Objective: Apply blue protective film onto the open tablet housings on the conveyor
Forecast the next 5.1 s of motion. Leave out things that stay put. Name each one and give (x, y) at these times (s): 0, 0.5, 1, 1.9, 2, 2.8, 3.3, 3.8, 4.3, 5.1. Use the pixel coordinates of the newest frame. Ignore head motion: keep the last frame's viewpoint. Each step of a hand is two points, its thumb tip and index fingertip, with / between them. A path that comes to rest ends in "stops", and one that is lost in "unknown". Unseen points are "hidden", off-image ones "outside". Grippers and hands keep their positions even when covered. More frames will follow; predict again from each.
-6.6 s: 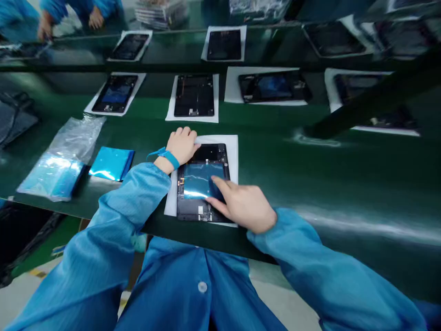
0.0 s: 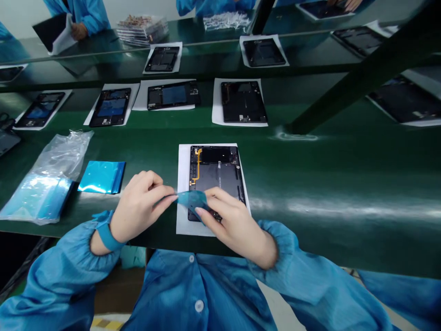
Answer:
blue protective film: (192, 200) (198, 193) (224, 175) (225, 185) (225, 185) (225, 188) stops
left hand: (174, 194)/(171, 193) (187, 183)/(187, 189) (184, 172)/(187, 160) (193, 210)/(190, 209) stops
right hand: (200, 209)/(191, 203) (214, 190)/(215, 189) (231, 176)/(239, 181) (232, 183)/(239, 185) stops

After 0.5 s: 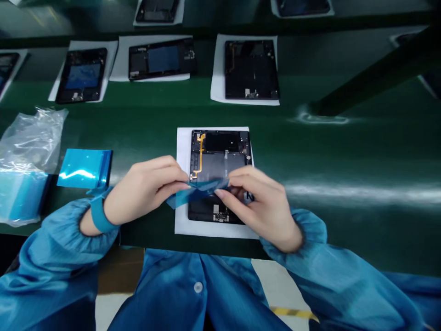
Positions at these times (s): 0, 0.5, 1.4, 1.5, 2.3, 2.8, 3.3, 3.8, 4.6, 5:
blue protective film: (200, 190) (230, 167) (230, 177) (230, 177) (229, 181) stops
left hand: (188, 182)/(187, 188) (182, 165)/(187, 149) (193, 208)/(190, 207) stops
right hand: (221, 188)/(222, 187) (241, 169)/(250, 174) (240, 176)/(247, 178) (240, 177)/(247, 178) (239, 177)/(248, 180) (239, 179)/(247, 182) (237, 178)/(247, 182) stops

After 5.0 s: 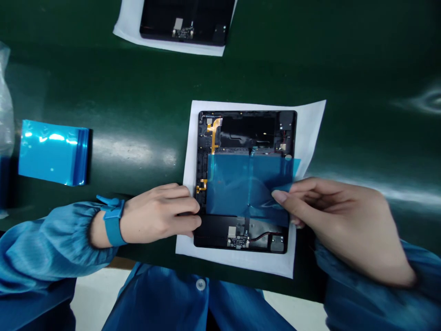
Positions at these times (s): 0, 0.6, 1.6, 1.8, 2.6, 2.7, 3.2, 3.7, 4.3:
black tablet housing on white sheet: (244, 181) (244, 180) (240, 182) (240, 182) (240, 182) (240, 182) (240, 182) (234, 180) outside
black tablet housing on white sheet: (186, 18) (186, 18) (186, 18) (186, 18) (186, 18) (186, 18) (186, 18) (186, 18) outside
blue protective film: (249, 187) (248, 186) (242, 181) (234, 175) (234, 175) (234, 175) (234, 175) (233, 173) outside
left hand: (198, 229)/(193, 222) (197, 227)/(194, 221) (231, 188)/(239, 180) (256, 189)/(268, 185) unknown
right hand: (271, 196)/(282, 200) (270, 189)/(280, 200) (309, 175)/(302, 176) (322, 177)/(309, 179) (226, 213)/(228, 172) (226, 215)/(231, 174) (261, 245)/(261, 207) (257, 251)/(252, 210) (288, 22)/(277, 69)

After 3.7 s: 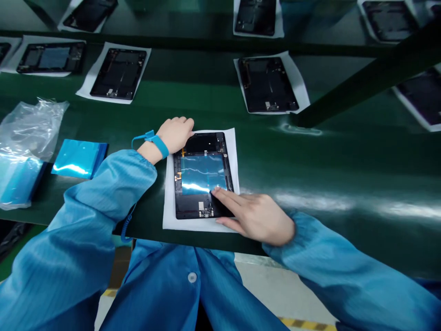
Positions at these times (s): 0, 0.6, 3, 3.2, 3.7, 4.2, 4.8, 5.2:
black tablet housing on white sheet: (203, 176) (185, 94) (103, 97) stops
black tablet housing on white sheet: (118, 74) (102, 67) (194, 179) stops
black tablet housing on white sheet: (269, 84) (269, 84) hidden (296, 168) stops
blue protective film: (203, 174) (188, 93) (103, 98) stops
blue protective film: hidden hidden hidden (86, 161) (127, 190) (122, 194) (75, 144) (122, 205)
left hand: (191, 132)/(190, 131) (130, 91)/(122, 82) (104, 163)/(90, 160) (100, 167)/(89, 165) (109, 196)/(109, 197) (132, 216)/(130, 216) (39, 155)/(40, 155) (114, 219)/(111, 226)
right hand: (216, 213)/(213, 190) (210, 99)/(214, 116) unknown

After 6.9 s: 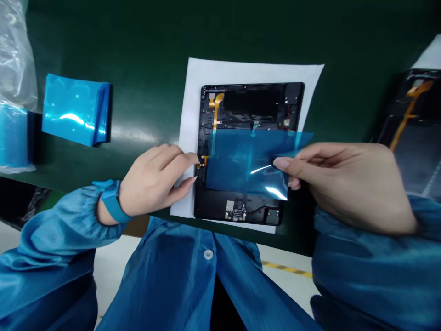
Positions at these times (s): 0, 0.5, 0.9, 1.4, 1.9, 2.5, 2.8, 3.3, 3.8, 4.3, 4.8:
black tablet housing on white sheet: (247, 154) (249, 149) (249, 149) (250, 148) (250, 148) (247, 152) (244, 156) (243, 156) (237, 158) stops
blue protective film: (252, 163) (251, 163) (251, 163) (252, 164) (252, 164) (249, 162) (248, 164) (248, 162) (247, 161) (247, 163) (241, 158)
left hand: (191, 175)/(198, 163) (197, 174)/(202, 166) (198, 174)/(204, 167) (200, 174)/(203, 166) (199, 174)/(202, 165) (199, 173)/(201, 165) (198, 173)/(201, 165) (198, 172)/(200, 164) (218, 164)/(236, 157) (234, 159)/(256, 153) (188, 143)/(201, 119)
right hand: (266, 162)/(286, 169) (267, 157)/(286, 169) (269, 160)/(288, 169) (268, 160)/(287, 170) (265, 160)/(286, 169) (264, 157)/(283, 171) (267, 158)/(281, 170) (265, 160)/(280, 169) (267, 160)/(273, 165) (292, 164)/(280, 154) (209, 197)/(206, 158)

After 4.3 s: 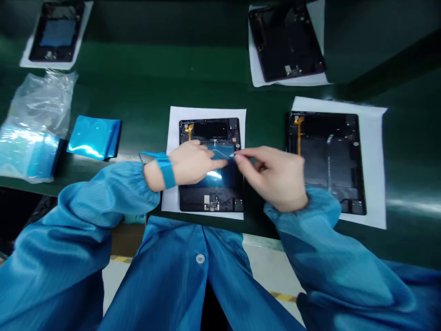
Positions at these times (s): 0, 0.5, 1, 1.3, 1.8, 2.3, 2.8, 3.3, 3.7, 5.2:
black tablet housing on white sheet: (210, 165) (210, 165) (210, 165) (208, 164) (210, 165) (202, 144) (146, 20) (131, 32) stops
black tablet housing on white sheet: (286, 41) (286, 41) (286, 41) (286, 41) (286, 41) (286, 41) (286, 41) (217, 33) (210, 28) (203, 161)
blue protective film: (215, 165) (211, 163) (211, 165) (208, 164) (207, 165) (202, 148) (147, 20) (133, 32) stops
blue protective film: hidden hidden hidden hidden hidden hidden hidden (92, 138) (88, 139) (64, 105)
left hand: (206, 163)/(222, 160) (175, 156)/(183, 140) (189, 123)/(187, 113) (196, 116)/(192, 112) (197, 116)/(196, 115) (183, 87)/(183, 95) (158, 120)/(155, 106) (108, 152)/(95, 151) (103, 146)/(101, 154) (64, 142)/(59, 149)
right hand: (235, 160)/(232, 157) (192, 192)/(188, 165) (212, 203)/(210, 182) (219, 174)/(224, 152) (200, 178)/(204, 150) (231, 152)/(232, 147) (174, 33)/(176, 46) (251, 45)/(261, 48) (234, 37)/(234, 45) (125, 227)/(122, 232)

